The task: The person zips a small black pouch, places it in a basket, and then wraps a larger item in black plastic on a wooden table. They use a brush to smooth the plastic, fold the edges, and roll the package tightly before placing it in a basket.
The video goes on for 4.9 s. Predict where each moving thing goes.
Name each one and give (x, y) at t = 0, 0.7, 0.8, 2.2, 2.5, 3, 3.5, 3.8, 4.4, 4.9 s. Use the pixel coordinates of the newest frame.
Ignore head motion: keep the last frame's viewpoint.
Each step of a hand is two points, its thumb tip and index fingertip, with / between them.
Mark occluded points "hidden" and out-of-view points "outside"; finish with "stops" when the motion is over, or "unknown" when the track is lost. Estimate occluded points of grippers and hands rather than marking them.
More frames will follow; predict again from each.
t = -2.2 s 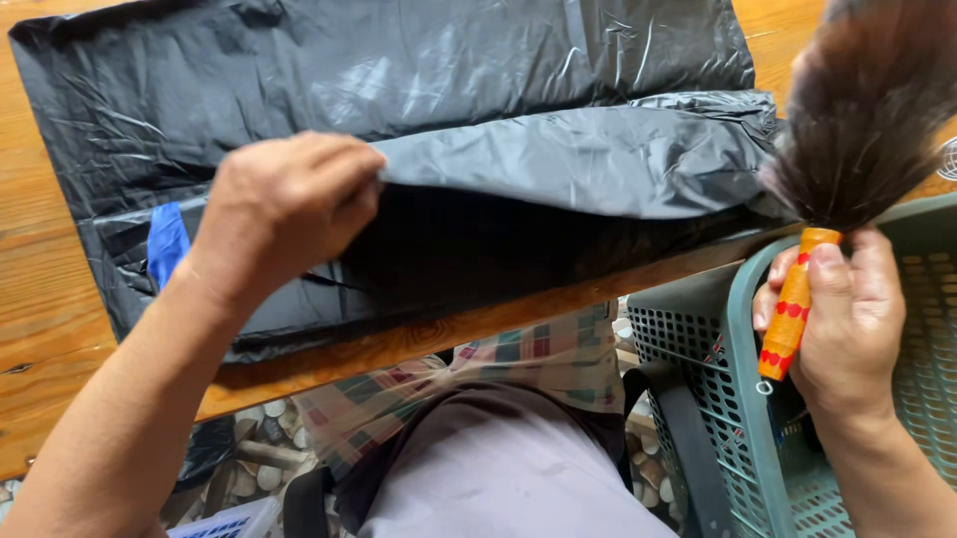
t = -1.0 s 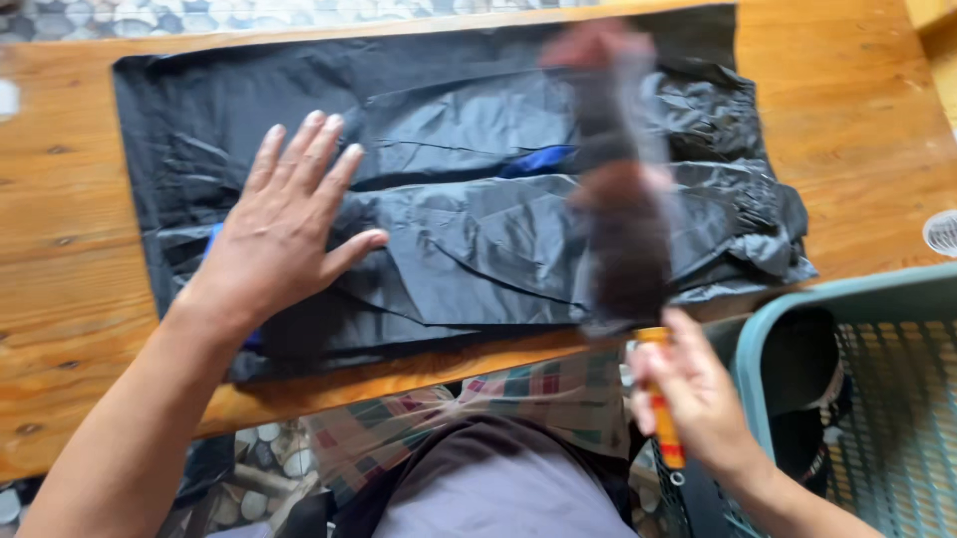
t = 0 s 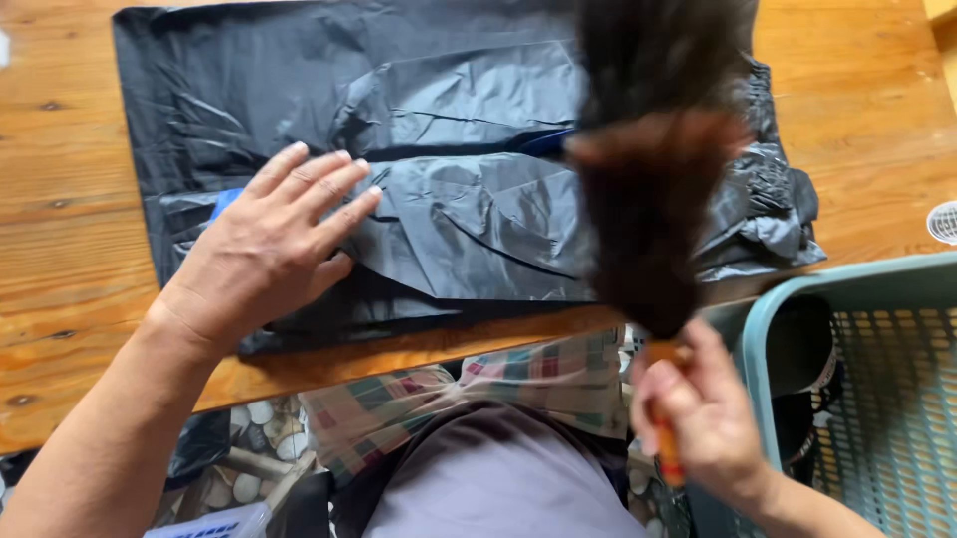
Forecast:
black plastic raincoat with blue trim: (456, 164) (467, 175) (468, 177) (469, 168) (470, 166) (497, 174) (496, 169) (482, 166) (490, 168) (490, 168)
feather duster with orange handle: (650, 194) (597, 220) (581, 223) (525, 237) (801, 190) (863, 178) (635, 181) (749, 192) (392, 263) (400, 220)
right hand: (658, 378)/(656, 329) (642, 387)/(649, 314) (648, 364)/(651, 300) (609, 366)/(599, 310) (766, 291)/(782, 274) (837, 268)/(857, 229) (659, 341)/(667, 273) (716, 303)/(731, 254) (499, 387)/(473, 321) (467, 356)/(441, 290)

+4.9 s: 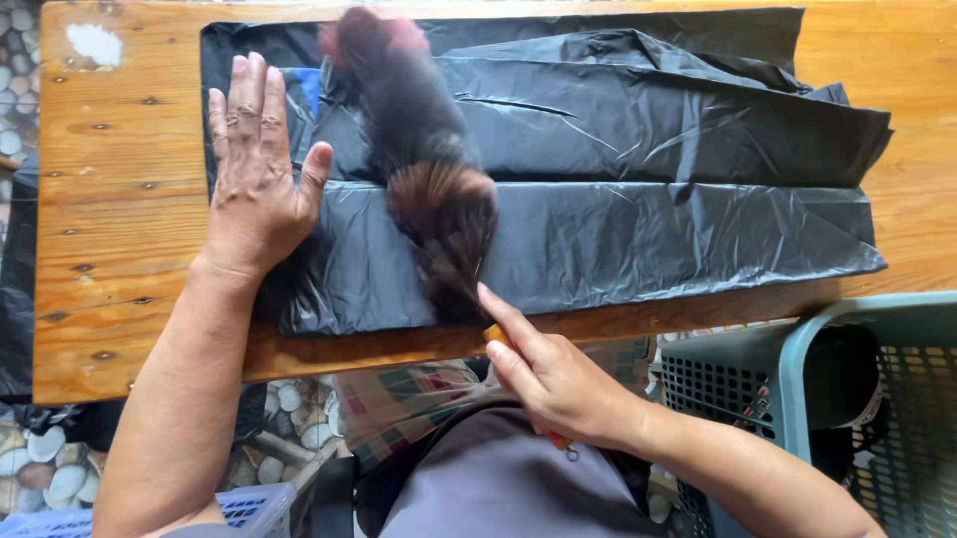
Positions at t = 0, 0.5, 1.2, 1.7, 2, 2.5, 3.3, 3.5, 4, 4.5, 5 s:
black plastic raincoat with blue trim: (538, 176) (538, 176) (538, 176) (538, 176) (538, 176) (538, 176) (538, 170) (535, 168) (518, 195) (523, 166) (523, 166)
feather duster with orange handle: (444, 217) (869, 210) (482, 206) (920, 112) (928, 99) (916, 103) hidden hidden hidden hidden hidden
left hand: (328, 147)/(275, 74) (358, 184)/(332, 121) (328, 162)/(283, 88) (345, 183)/(298, 102) (356, 212)/(324, 121) (378, 340)/(387, 255) unknown
right hand: (496, 351)/(475, 288) (820, 306)/(856, 264) (573, 330)/(550, 275) (905, 195)/(930, 162) (916, 175)/outside (743, 307)/(724, 227) (730, 107)/(721, 70) (749, 113)/(748, 76) (741, 226)/(725, 197) unknown

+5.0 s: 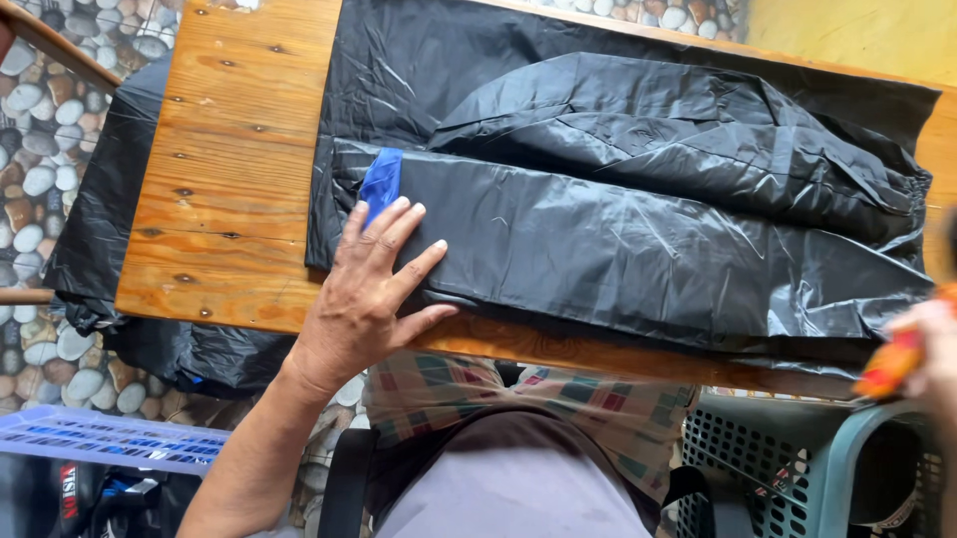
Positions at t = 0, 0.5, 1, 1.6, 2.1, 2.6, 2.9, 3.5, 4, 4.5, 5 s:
black plastic raincoat with blue trim: (621, 187) (621, 187) (621, 187) (621, 187) (599, 183) (620, 180) (661, 195) (651, 188) stops
feather duster with orange handle: hidden (573, 181) (585, 238) (652, 251) (952, 281) outside outside (597, 275) (614, 215) (565, 177) (909, 259)
left hand: (456, 307)/(441, 247) (455, 307)/(420, 249) (458, 306)/(427, 250) (494, 135)/(476, 86) (552, 81)/(532, 72) (579, 72)/(576, 64) (566, 266)/(585, 253) (526, 323)/(525, 265) (525, 326)/(499, 265) (435, 297)/(413, 273) (487, 157)/(467, 135)

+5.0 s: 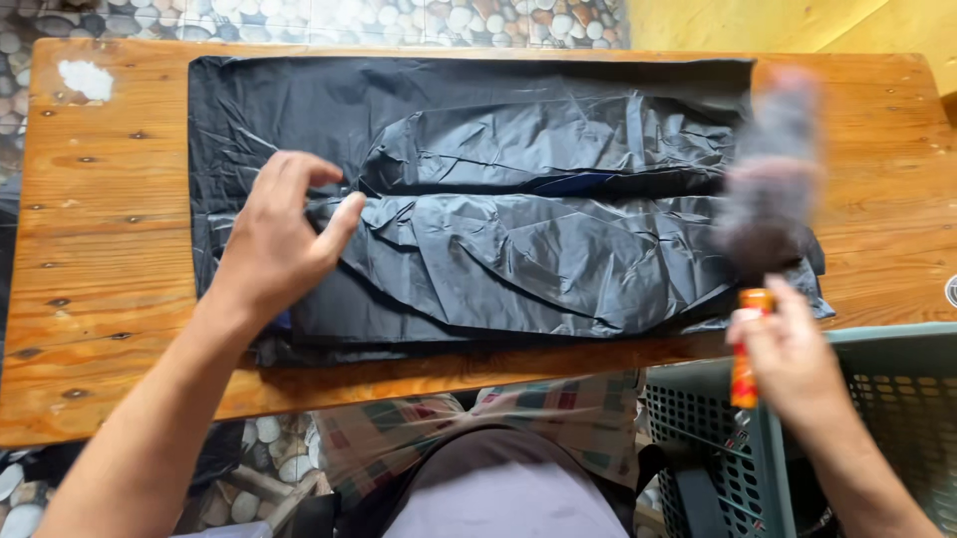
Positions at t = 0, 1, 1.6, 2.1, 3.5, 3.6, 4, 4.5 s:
black plastic raincoat with blue trim: (501, 202) (505, 210) (496, 205) (496, 205) (548, 237) (531, 237) (521, 222) (521, 222)
feather duster with orange handle: (767, 209) (952, 210) (640, 216) (507, 293) (954, 182) outside (770, 191) (420, 277)
left hand: (359, 201)/(337, 183) (471, 313)/(460, 273) (469, 334)/(463, 270) (478, 301)/(470, 252) (450, 298)/(455, 281) (451, 318)/(464, 277) (451, 286)/(439, 226) (320, 291)/(281, 251)
right hand: (742, 318)/(762, 277) (867, 329)/(902, 298) (670, 355)/(674, 300) (605, 415)/(594, 347) (900, 251)/(947, 234) (916, 260)/outside (757, 316)/(779, 268) (529, 416)/(512, 341)

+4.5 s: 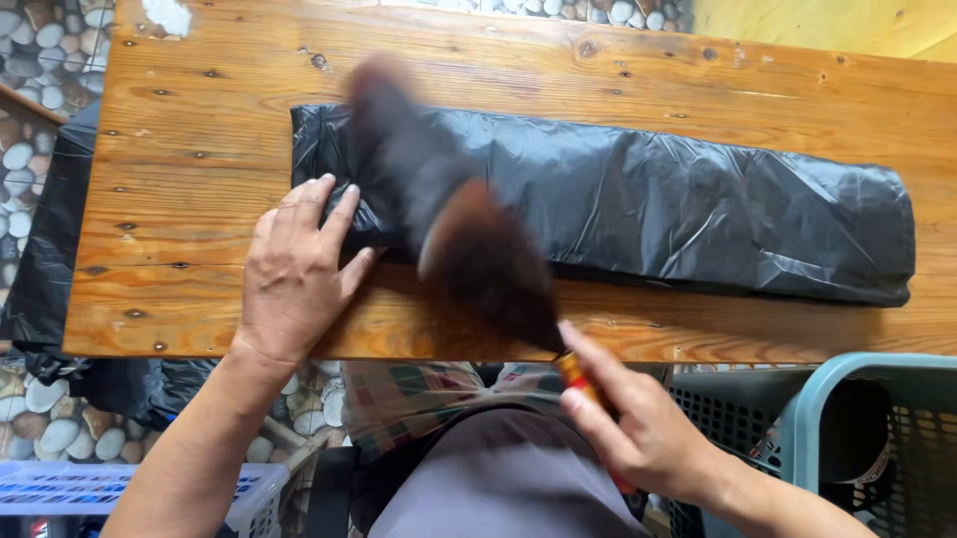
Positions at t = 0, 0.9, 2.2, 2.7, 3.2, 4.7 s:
black plastic raincoat with blue trim: (598, 202) (598, 202) (598, 202) (598, 202) (598, 202) (570, 214)
feather duster with orange handle: (478, 247) (739, 214) hidden hidden hidden outside
left hand: (375, 249)/(344, 204) (406, 283)/(390, 233) (400, 267)/(374, 248) (442, 212)/(405, 174) (414, 199)/(383, 133) (355, 175)/(334, 131)
right hand: (573, 399)/(562, 322) (745, 375)/(750, 318) (772, 174)/(803, 125) (450, 243)/(441, 186) (453, 241)/(446, 179) (846, 195)/(858, 232)

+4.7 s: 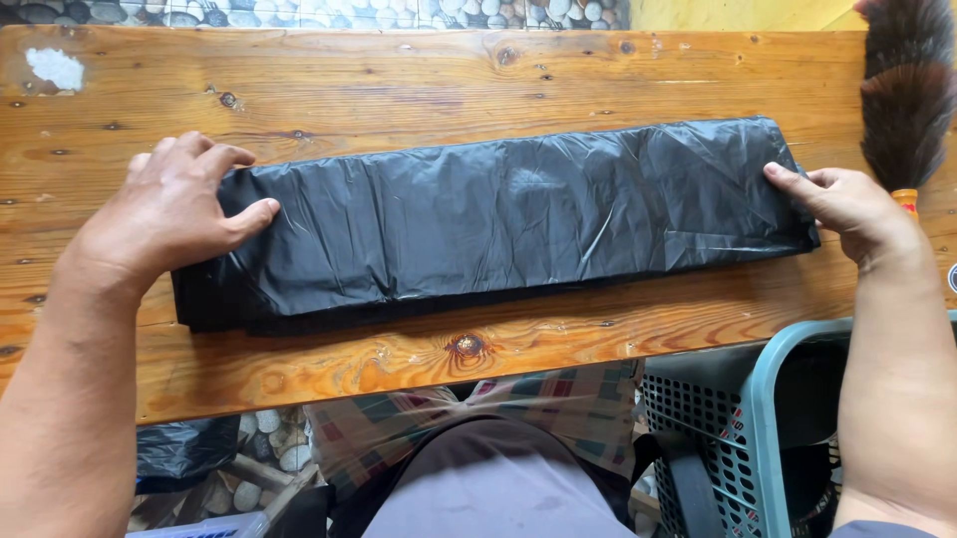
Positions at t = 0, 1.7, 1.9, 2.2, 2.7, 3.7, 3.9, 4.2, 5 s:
black plastic raincoat with blue trim: (501, 221) (575, 208) (504, 197) (490, 180) (479, 181) (472, 192) (465, 193) (459, 199) (473, 188)
left hand: (277, 209)/(252, 166) (540, 202)/(516, 202) (554, 219)/(534, 239) (567, 275)/(553, 262) (375, 225)/(324, 147) (249, 154)/(222, 120) (244, 152)/(207, 118) (237, 158)/(214, 130) (211, 138)/(187, 127)

